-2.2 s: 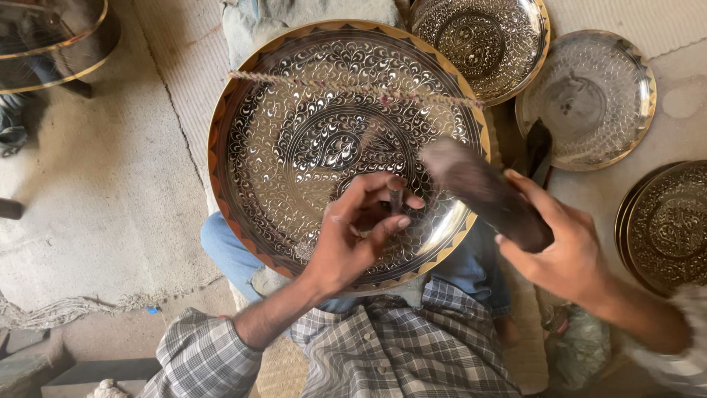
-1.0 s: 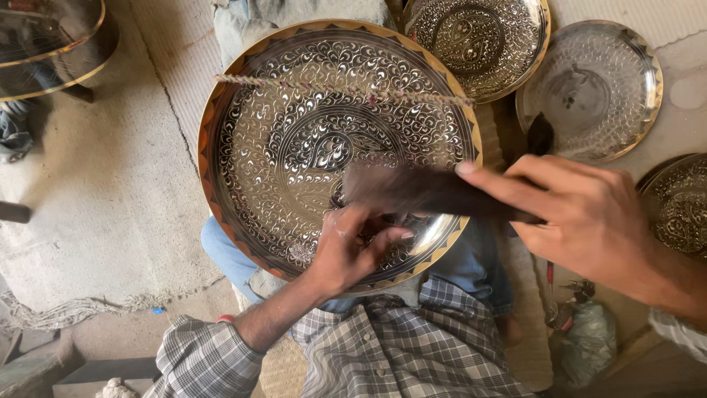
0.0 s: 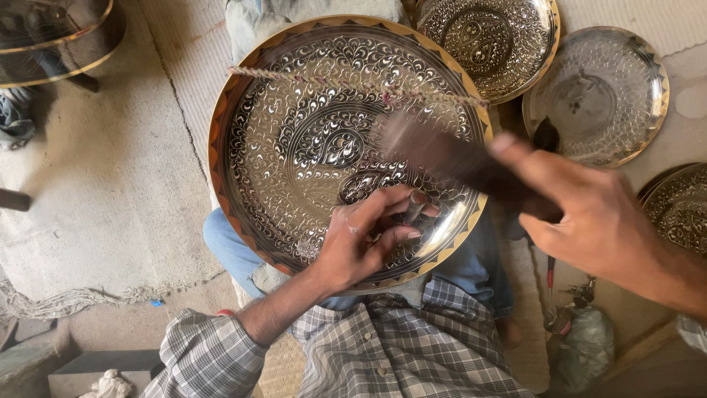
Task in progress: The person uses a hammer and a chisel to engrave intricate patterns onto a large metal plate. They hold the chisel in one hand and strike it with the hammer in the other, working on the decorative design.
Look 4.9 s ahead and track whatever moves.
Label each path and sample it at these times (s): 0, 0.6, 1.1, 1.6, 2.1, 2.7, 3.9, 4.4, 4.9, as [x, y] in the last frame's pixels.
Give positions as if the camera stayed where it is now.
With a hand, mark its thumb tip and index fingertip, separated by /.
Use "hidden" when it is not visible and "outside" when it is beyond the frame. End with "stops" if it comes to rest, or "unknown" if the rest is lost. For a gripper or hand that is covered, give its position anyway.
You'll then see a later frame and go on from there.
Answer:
dark wooden mallet: [470, 166] [487, 153] [473, 176] [479, 164] [514, 166] [488, 176] [519, 157] [500, 173] [535, 192]
small metal chisel: [413, 208] [415, 207] [411, 205] [405, 199] [420, 209] [424, 206] [425, 206] [419, 199] [405, 176]
left hand: [411, 231]/[412, 200] [411, 232]/[412, 191] [409, 227]/[416, 193] [409, 223]/[410, 188] [416, 229]/[423, 195] [417, 228]/[428, 196] [412, 226]/[426, 195] [416, 221]/[428, 187] [408, 201]/[414, 158]
right hand: [514, 218]/[500, 145] [522, 213]/[521, 127] [524, 208]/[502, 150] [538, 204]/[518, 143] [530, 213]/[542, 155] [519, 220]/[522, 147] [548, 210]/[530, 151] [539, 213]/[547, 143] [496, 232]/[520, 192]

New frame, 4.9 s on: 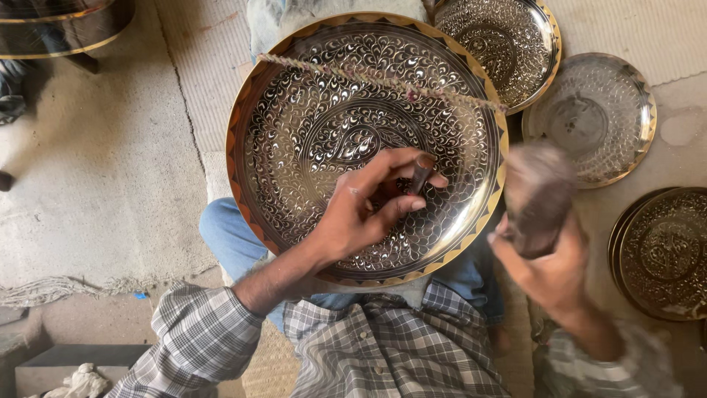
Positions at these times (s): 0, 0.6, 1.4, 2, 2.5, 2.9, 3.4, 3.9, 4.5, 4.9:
dark wooden mallet: [538, 201] [599, 237] [570, 208] [582, 199] [507, 217] [510, 218] [653, 226] [537, 215] [501, 218] [516, 215]
small metal chisel: [420, 176] [451, 215] [453, 224] [452, 223] [450, 223] [450, 221] [453, 211] [458, 215] [447, 218] [457, 218]
left hand: [420, 201]/[431, 158] [437, 230]/[469, 203] [434, 235]/[470, 209] [434, 236]/[468, 210] [436, 228]/[470, 210] [438, 230]/[470, 206] [437, 229]/[465, 191] [441, 227]/[471, 201] [440, 230]/[472, 209] [439, 226]/[467, 211]
right hand: [498, 239]/[524, 201] [519, 264]/[553, 251] [529, 254]/[586, 200] [533, 248]/[569, 206] [546, 247]/[550, 204] [543, 245]/[550, 204] [557, 239]/[629, 206] [535, 247]/[585, 212] [539, 252]/[543, 211] [533, 252]/[553, 211]

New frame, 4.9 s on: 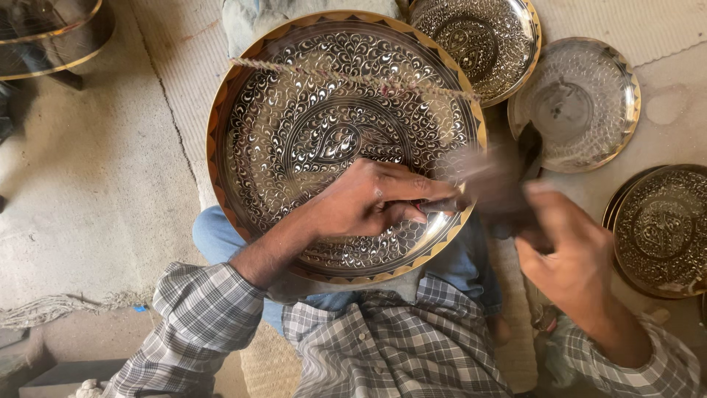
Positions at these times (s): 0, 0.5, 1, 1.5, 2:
dark wooden mallet: [503, 199] [515, 201] [518, 194] [520, 195] [554, 166]
small metal chisel: [442, 205] [442, 205] [441, 204] [439, 188] [433, 183]
left hand: [425, 214]/[451, 197] [420, 211]/[451, 193] [422, 213]/[454, 194] [426, 203]/[449, 174] [419, 202]/[437, 163]
right hand: [522, 235]/[537, 192] [527, 227]/[561, 178] [533, 234]/[554, 178] [539, 233]/[561, 179] [544, 207]/[574, 153]

